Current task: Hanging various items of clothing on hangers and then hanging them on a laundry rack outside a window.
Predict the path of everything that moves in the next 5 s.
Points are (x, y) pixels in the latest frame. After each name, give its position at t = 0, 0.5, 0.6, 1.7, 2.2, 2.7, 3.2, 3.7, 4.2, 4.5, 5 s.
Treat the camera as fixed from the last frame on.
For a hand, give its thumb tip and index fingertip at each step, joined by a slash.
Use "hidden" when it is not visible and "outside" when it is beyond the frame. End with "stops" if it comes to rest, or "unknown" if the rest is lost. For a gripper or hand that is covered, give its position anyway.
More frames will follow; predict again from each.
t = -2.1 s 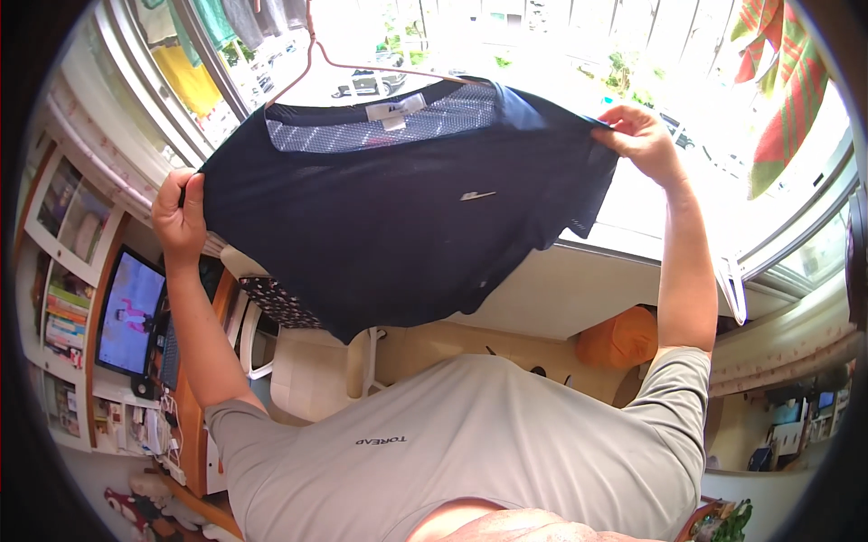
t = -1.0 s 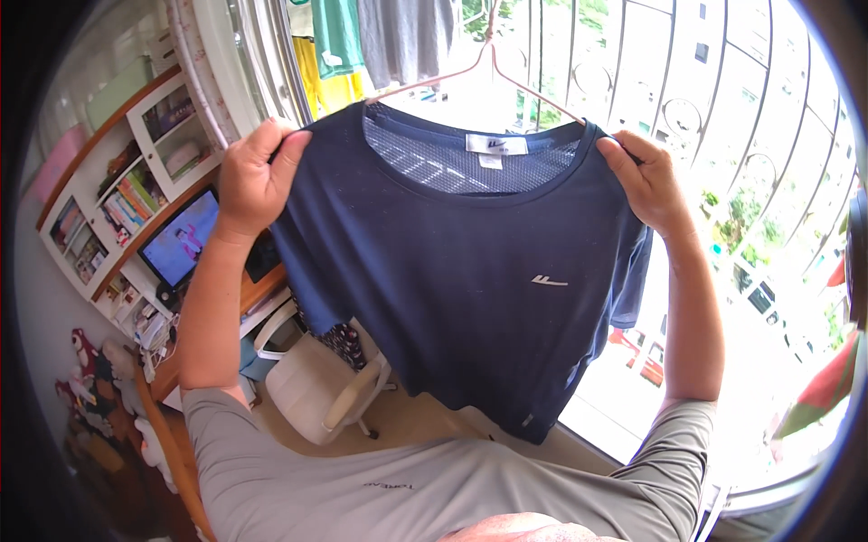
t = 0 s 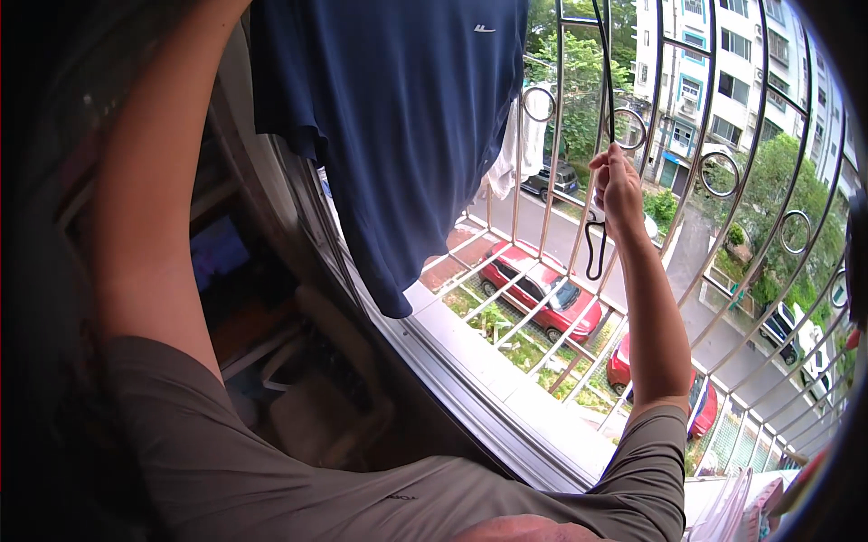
navy T-shirt on a hanger: (400, 102) (452, 88) (464, 87) (455, 30) stops
black pull cord with a loop: (612, 142) (647, 354) (650, 359) (642, 248) (595, 158) (564, 149) (592, 193) (605, 109) (597, 169) (589, 177) (589, 177)
bunch of pink wire hangers: (726, 508) (726, 508) (726, 508) (726, 508) (726, 508) (726, 508) (726, 508) (726, 508) (726, 508) (726, 508) outside
left hand: outside outside outside (478, 267)/(484, 239) (463, 337)/(470, 321) (462, 341)/(467, 328) (462, 344)/(466, 331) (461, 345)/(465, 330) (458, 346)/(464, 333) (453, 343)/(460, 330) (512, 376)/(522, 364)
right hand: (616, 154)/(594, 174) (648, 359)/(640, 375) (651, 361)/(643, 379) (647, 248)/(629, 253) (601, 161)/(584, 166) (577, 151)/(560, 158) (609, 195)/(593, 201) (623, 111)/(600, 118) (609, 175)/(596, 184) (613, 349)/(619, 335) unknown

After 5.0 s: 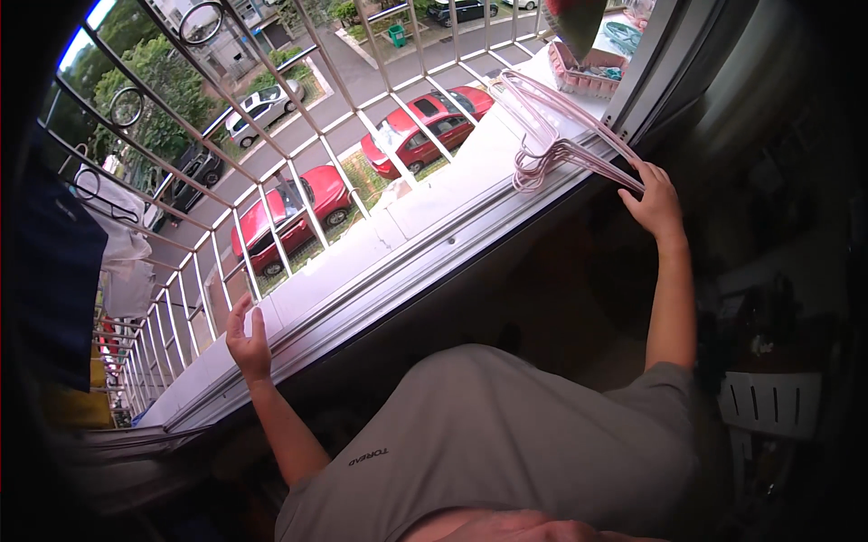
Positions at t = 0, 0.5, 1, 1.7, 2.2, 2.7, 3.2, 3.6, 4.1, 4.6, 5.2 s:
bunch of pink wire hangers: (563, 135) (565, 136) (498, 171) (404, 142) (473, 7) outside outside outside outside outside outside
left hand: (257, 314)/(251, 299) (509, 203)/(488, 168) (504, 100)/(507, 101) (337, 79)/(360, 62) (383, 171)/(372, 151) (371, 198)/(365, 188) (361, 213)/(359, 210) (369, 215)/(368, 209) (372, 217)/(371, 213) (368, 228)/(369, 227) (365, 230)/(367, 227)
right hand: (626, 188)/(632, 160) (614, 189)/(618, 180) (566, 220)/(563, 188) (501, 187)/(481, 145) outside outside outside outside outside outside outside

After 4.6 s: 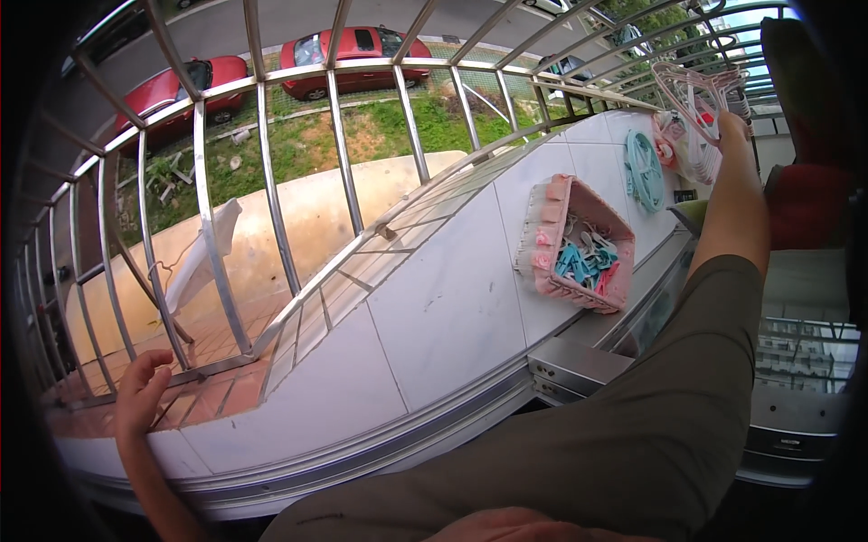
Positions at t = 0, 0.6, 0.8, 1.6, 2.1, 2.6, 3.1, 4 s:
bunch of pink wire hangers: (692, 98) (690, 108) (694, 105) (728, 154) (728, 154) hidden hidden hidden
pink basket of clothespins: (580, 247) (580, 247) (580, 247) (565, 238) (608, 244) stops
left hand: (165, 376)/(168, 361) (162, 374)/(166, 359) (164, 375)/(166, 359) (180, 373)/(183, 351) (130, 441)/(115, 414) unknown
right hand: (716, 128)/(720, 131) (705, 132)/(707, 132) (696, 134)/(696, 135) (536, 245)/(554, 227) (592, 208)/(635, 162) (760, 361)/(774, 367) (707, 461)/(743, 466) unknown

